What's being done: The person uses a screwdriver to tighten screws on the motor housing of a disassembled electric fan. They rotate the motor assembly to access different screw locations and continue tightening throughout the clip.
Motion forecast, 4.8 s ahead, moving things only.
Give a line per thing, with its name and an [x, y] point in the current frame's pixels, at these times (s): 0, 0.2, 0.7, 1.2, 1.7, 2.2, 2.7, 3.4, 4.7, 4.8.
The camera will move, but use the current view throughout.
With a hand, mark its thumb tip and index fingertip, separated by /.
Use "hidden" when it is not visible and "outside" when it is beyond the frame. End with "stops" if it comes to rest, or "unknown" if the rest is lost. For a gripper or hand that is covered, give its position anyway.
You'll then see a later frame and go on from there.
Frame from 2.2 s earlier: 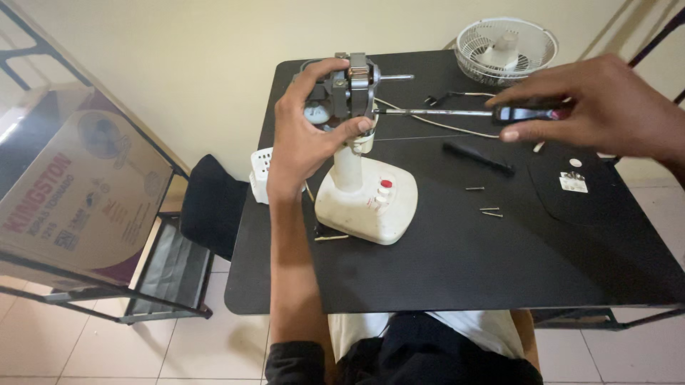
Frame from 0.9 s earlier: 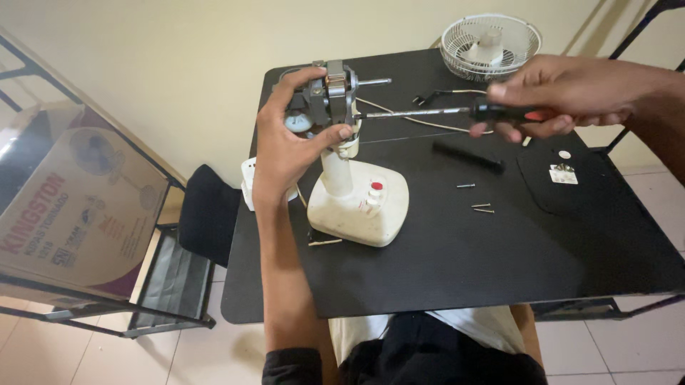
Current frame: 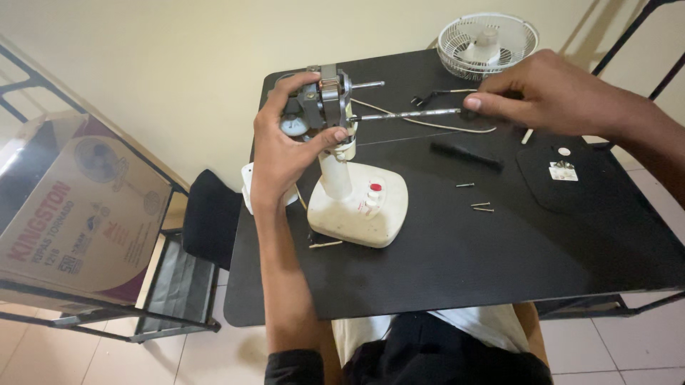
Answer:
black and red screwdriver: [457, 111] [454, 98] stops
right hand: [473, 110]/[509, 123] [471, 117]/[495, 88] [484, 83]/[480, 94] [482, 107]/[490, 103] [481, 114]/[488, 98] [486, 108]/[485, 97] [488, 107]/[490, 98] [490, 100]/[489, 97] [490, 88]/[493, 86] [496, 92]/[503, 91]

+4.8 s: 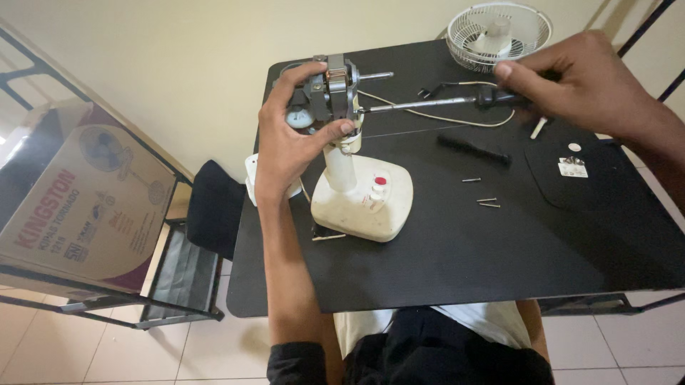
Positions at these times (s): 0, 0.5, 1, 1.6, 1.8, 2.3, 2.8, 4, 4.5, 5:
black and red screwdriver: [468, 99] [467, 95] [467, 98] [467, 95] [467, 88] [470, 83] [466, 89] [464, 97] stops
right hand: [508, 92]/[515, 91] [562, 15]/[498, 76] [515, 88]/[519, 100] [519, 75]/[512, 96] [517, 85]/[506, 73] [518, 79]/[516, 71] [513, 76]/[509, 81] [509, 107]/[503, 85] [514, 94]/[512, 60] [511, 104]/[503, 80]

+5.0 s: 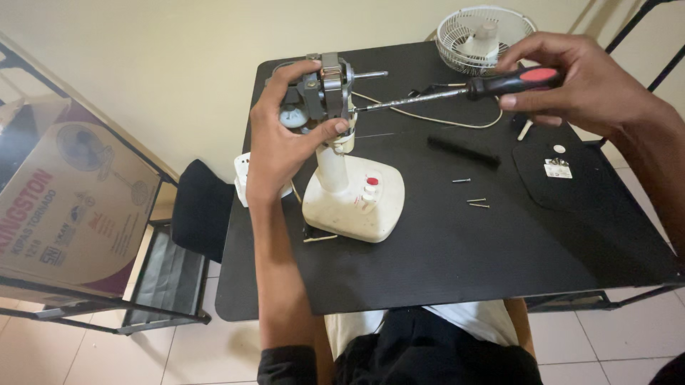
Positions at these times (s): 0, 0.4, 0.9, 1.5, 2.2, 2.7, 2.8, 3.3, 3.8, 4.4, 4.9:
black and red screwdriver: [463, 91] [464, 96] [463, 98] [463, 102] [430, 107] [380, 96] [377, 92] [363, 93] [401, 87] [459, 143] [461, 149]
silver motor screw: [356, 110] [355, 108] [356, 109] [357, 110] hidden hidden hidden hidden hidden [455, 167] [460, 168]
left hand: [353, 127]/[319, 67] [351, 127]/[319, 68] [353, 126]/[319, 66] [353, 127]/[321, 66] [353, 124]/[319, 66] [353, 127]/[313, 65] [352, 127]/[308, 62] [345, 122]/[292, 57] [346, 119]/[269, 54] [481, 236]/[468, 217] [479, 202]/[473, 195]
right hand: [507, 100]/[498, 76] [513, 76]/[502, 97] [515, 67]/[501, 91] [506, 80]/[490, 93] [444, 148]/[444, 137] [365, 123]/[378, 109] [363, 118]/[367, 103] [356, 120]/[362, 112] [388, 112]/[398, 109] [464, 159]/[461, 160] [467, 164]/[468, 162]

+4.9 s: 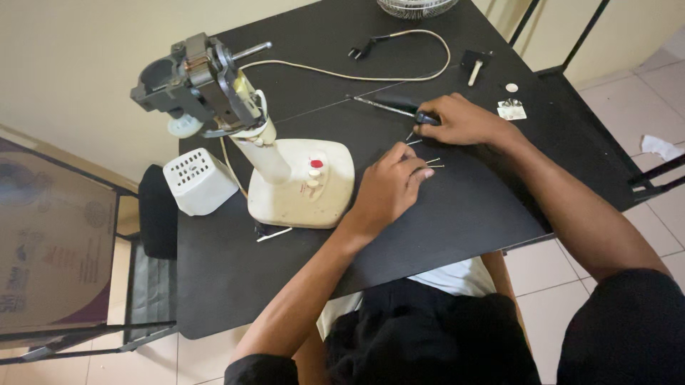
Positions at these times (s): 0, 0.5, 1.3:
right hand: [421, 131]/[424, 127] [425, 134]/[435, 128] [417, 133]/[414, 108]

